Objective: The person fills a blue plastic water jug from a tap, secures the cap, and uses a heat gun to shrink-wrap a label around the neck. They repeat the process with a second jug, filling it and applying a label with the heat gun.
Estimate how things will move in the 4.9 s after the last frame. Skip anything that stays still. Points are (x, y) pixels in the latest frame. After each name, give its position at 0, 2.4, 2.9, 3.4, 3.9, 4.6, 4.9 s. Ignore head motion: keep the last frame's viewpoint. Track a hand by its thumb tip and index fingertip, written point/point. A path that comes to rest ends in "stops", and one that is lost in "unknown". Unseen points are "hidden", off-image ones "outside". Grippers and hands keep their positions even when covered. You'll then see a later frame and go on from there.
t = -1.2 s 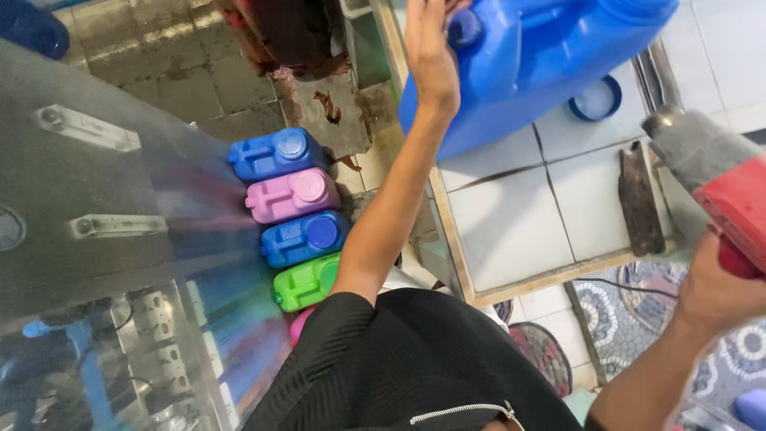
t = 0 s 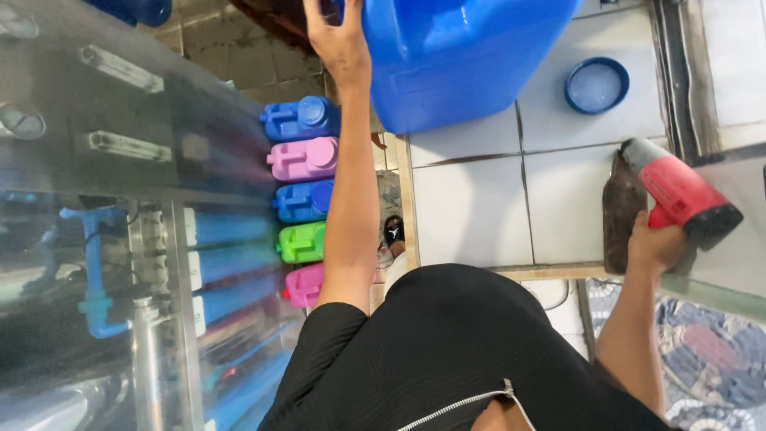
red and grey heat gun: (676, 192) outside outside outside (728, 207) (639, 164) (639, 164)
bright blue plastic water jug: hidden hidden hidden (436, 19) (458, 11) (469, 10) (468, 3)
right hand: (638, 202)/(663, 213) (646, 205)/(669, 207) (643, 208)/(670, 206) (648, 202)/(668, 206) (646, 195)/(680, 198) (572, 191)/(577, 181) (590, 94)/(597, 85)

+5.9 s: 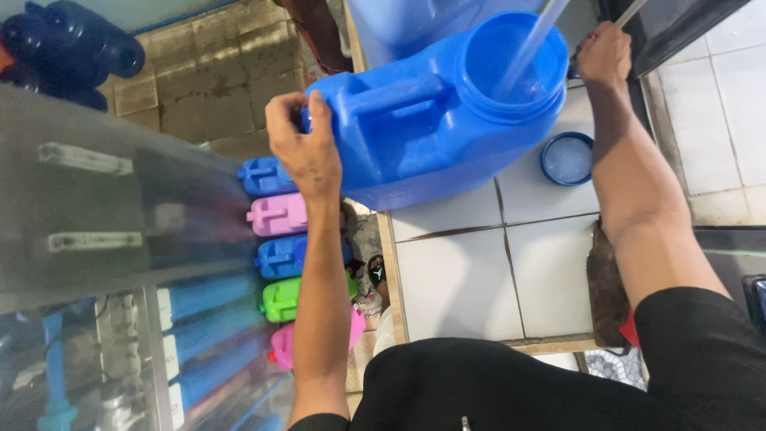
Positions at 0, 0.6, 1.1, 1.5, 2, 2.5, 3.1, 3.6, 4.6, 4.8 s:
bright blue plastic water jug: (433, 120) (452, 131) (445, 123) (442, 123) stops
left hand: (317, 95)/(308, 104) (367, 71)/(354, 59) (396, 61)/(387, 78) stops
right hand: (584, 24)/(587, 29) (567, 70)/(596, 16) (570, 62)/(591, 14) (567, 66)/(594, 15) (569, 64)/(598, 16) (564, 68)/(598, 15) (562, 69)/(599, 19) (579, 79)/(596, 23) (582, 73)/(596, 18) (574, 68)/(595, 12)

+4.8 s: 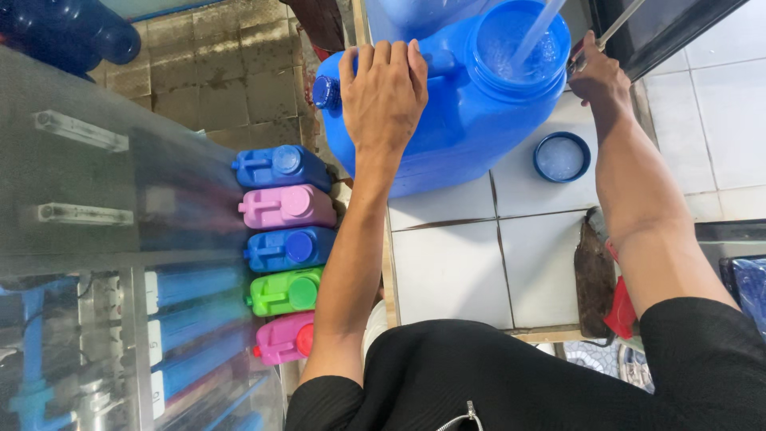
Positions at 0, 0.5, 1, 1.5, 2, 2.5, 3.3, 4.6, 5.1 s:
bright blue plastic water jug: (451, 103) (453, 103) (451, 104) (452, 103) (452, 102) (452, 102) (454, 101) (451, 108) (453, 123)
large dark blue screw cap: (561, 157) (561, 157) (561, 157) (561, 157) (561, 157) (561, 157) (561, 157) (546, 157) (612, 64)
left hand: (414, 44)/(402, 61) (414, 43)/(403, 61) (414, 43)/(402, 60) (414, 46)/(402, 62) (415, 45)/(403, 62) (416, 46)/(404, 61) (417, 45)/(405, 62) (451, 71)/(424, 44) (472, 80)/(439, 40)
right hand: (571, 72)/(592, 21) (580, 82)/(592, 32) (587, 60)/(583, 51) (585, 49)/(580, 47) (566, 72)/(575, 74) (573, 68)/(578, 65) (578, 80)/(586, 44) (548, 144)/(561, 129) (567, 79)/(581, 54)

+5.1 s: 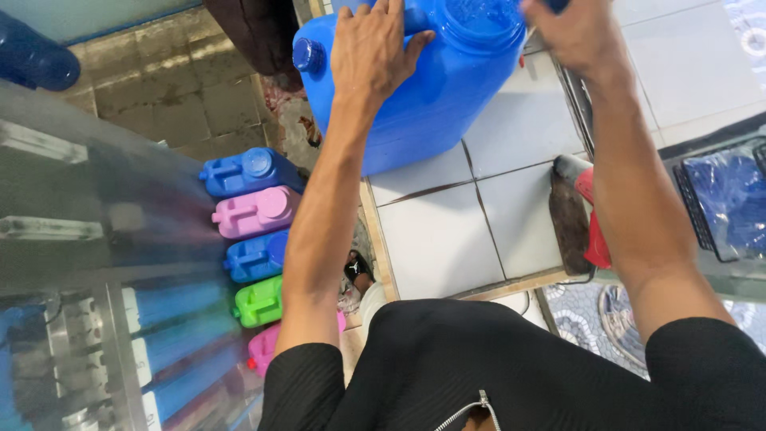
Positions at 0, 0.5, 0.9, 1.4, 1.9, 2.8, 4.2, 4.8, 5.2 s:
bright blue plastic water jug: (419, 78) (417, 112) (417, 104) (419, 108) (420, 105) (416, 108) (422, 107) (419, 106) (414, 104)
large dark blue screw cap: (551, 5) (498, 74) (493, 59) (506, 74) (500, 71) (497, 73) (501, 68) (494, 69) (482, 69)
left hand: (432, 34)/outside (440, 82)/(409, 56) (442, 78)/(413, 50) (443, 76)/(412, 51) (444, 72)/(411, 51) (443, 66)/(408, 48) (441, 64)/(409, 43) (439, 66)/(408, 46) (435, 74)/(409, 50)
right hand: (515, 24)/(523, 2) (478, 116)/(466, 59) (467, 58)/(481, 30) (469, 26)/(470, 26) (473, 12)/(480, 13) (473, 22)/(494, 14) (464, 28)/(471, 19) (487, 34)/(488, 13) (448, 73)/(455, 58)

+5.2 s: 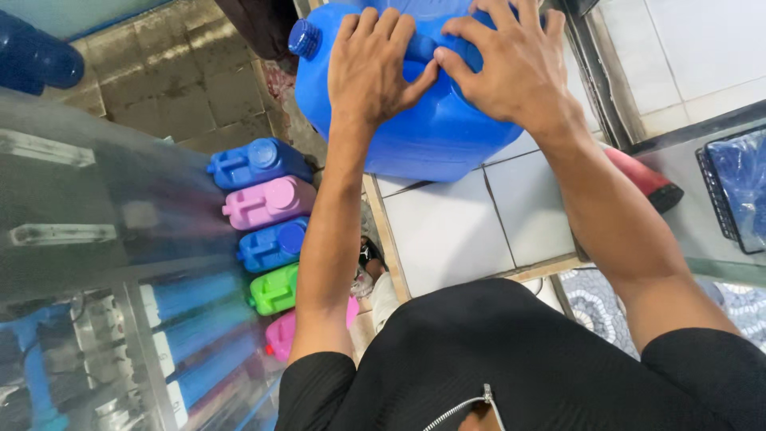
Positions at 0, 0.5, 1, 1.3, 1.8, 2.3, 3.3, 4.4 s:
bright blue plastic water jug: (413, 96) (414, 96) (413, 94) (416, 92) (415, 91) (413, 84) (409, 89) (497, 205)
large dark blue screw cap: (485, 54) (485, 57) (487, 61) (492, 57) (496, 52) (498, 70) (506, 78) (565, 268)
left hand: (435, 62)/(405, 38) (437, 61)/(406, 36) (418, 62)/(407, 36) (421, 62)/(408, 38) (423, 58)/(409, 37) (429, 67)/(412, 53) (482, 110)/(472, 60) (544, 299)/(539, 241)
right hand: (448, 61)/(455, 43) (461, 96)/(453, 48) (475, 123)/(447, 49) (462, 112)/(450, 48) (452, 100)/(453, 32) (476, 121)/(453, 78) (515, 117)/(497, 94) (522, 244)/(490, 221)

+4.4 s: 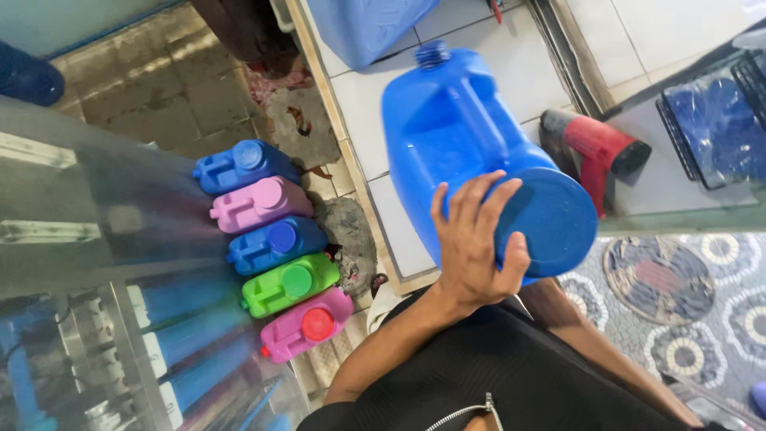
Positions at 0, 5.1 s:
bright blue plastic water jug: (473, 168) (479, 202)
large dark blue screw cap: (541, 223) (522, 281)
pale blue translucent water jug: (369, 24) (359, 48)
left hand: (520, 242)/(510, 184) outside
right hand: (502, 210)/(470, 191) outside

